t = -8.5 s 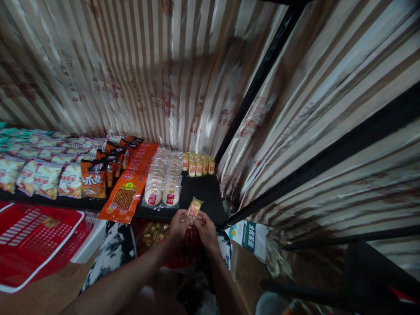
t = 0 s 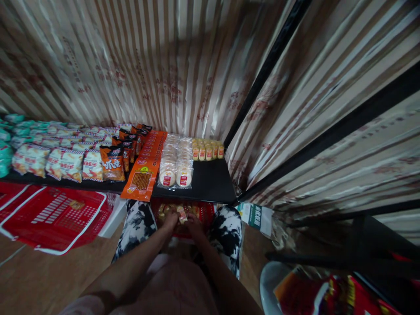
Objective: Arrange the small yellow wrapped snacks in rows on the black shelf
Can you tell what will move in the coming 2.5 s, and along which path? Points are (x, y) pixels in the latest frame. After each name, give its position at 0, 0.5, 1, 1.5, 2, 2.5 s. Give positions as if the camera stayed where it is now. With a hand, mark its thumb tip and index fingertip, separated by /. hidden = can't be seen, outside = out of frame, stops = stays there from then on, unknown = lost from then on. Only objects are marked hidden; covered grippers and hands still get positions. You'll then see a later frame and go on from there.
small yellow wrapped snack: (182, 214) (193, 217) (199, 214) (202, 208) (208, 199) (209, 188)
left hand: (180, 215)/(180, 210) (188, 217)/(191, 210) unknown

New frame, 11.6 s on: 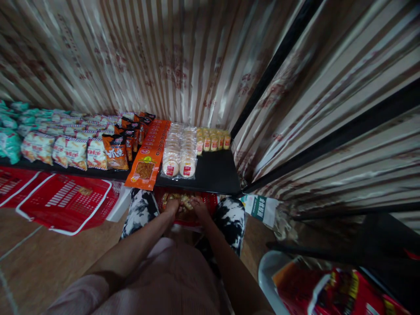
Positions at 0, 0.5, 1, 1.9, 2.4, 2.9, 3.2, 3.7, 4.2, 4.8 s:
small yellow wrapped snack: (187, 202) (192, 204) (194, 208) (204, 197) (204, 193) (207, 191) (210, 188) (214, 183) (212, 179) (215, 168)
left hand: (182, 203)/(182, 202) (184, 202)/(184, 204) (190, 206)/(192, 204) (199, 201)/(201, 199) unknown
right hand: (189, 199)/(189, 200) (194, 201)/(195, 200) (195, 198)/(195, 199) (214, 186)/(205, 189) (213, 189)/(208, 184) (216, 186)/(212, 186) (220, 186)/(220, 184) (221, 185)/(223, 180) (215, 184)/(217, 176) (215, 170)/(218, 167)

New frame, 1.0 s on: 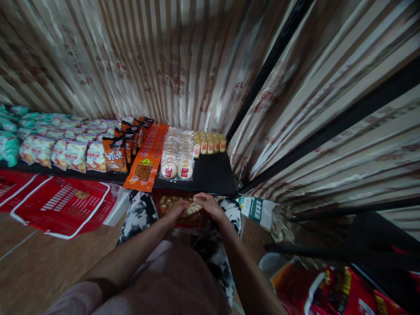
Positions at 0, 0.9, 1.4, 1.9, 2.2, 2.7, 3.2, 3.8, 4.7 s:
small yellow wrapped snack: (192, 209) (201, 199) (202, 195) (204, 192) (208, 189) (211, 184) (210, 181) (212, 170) (205, 152)
left hand: (188, 207)/(190, 205) (196, 202)/(199, 200) unknown
right hand: (193, 199)/(193, 200) (211, 186)/(202, 189) (210, 189)/(205, 185) (213, 187)/(209, 187) (217, 186)/(217, 185) (218, 186)/(220, 181) (212, 184)/(214, 177) (212, 172)/(215, 169) (205, 154)/(208, 152)

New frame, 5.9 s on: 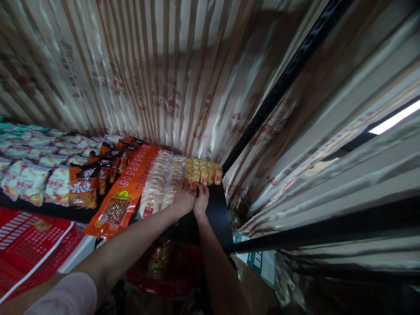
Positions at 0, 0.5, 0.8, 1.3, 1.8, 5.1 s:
left hand: (193, 197)/(193, 191) (197, 200)/(197, 194) (201, 213)/(205, 205) (198, 246)/(205, 236) (182, 279)/(190, 262) (161, 270)/(165, 266)
right hand: (196, 190)/(195, 184) (199, 194)/(197, 188) (204, 205)/(200, 197) (201, 232)/(196, 223) (185, 257)/(179, 252) unknown

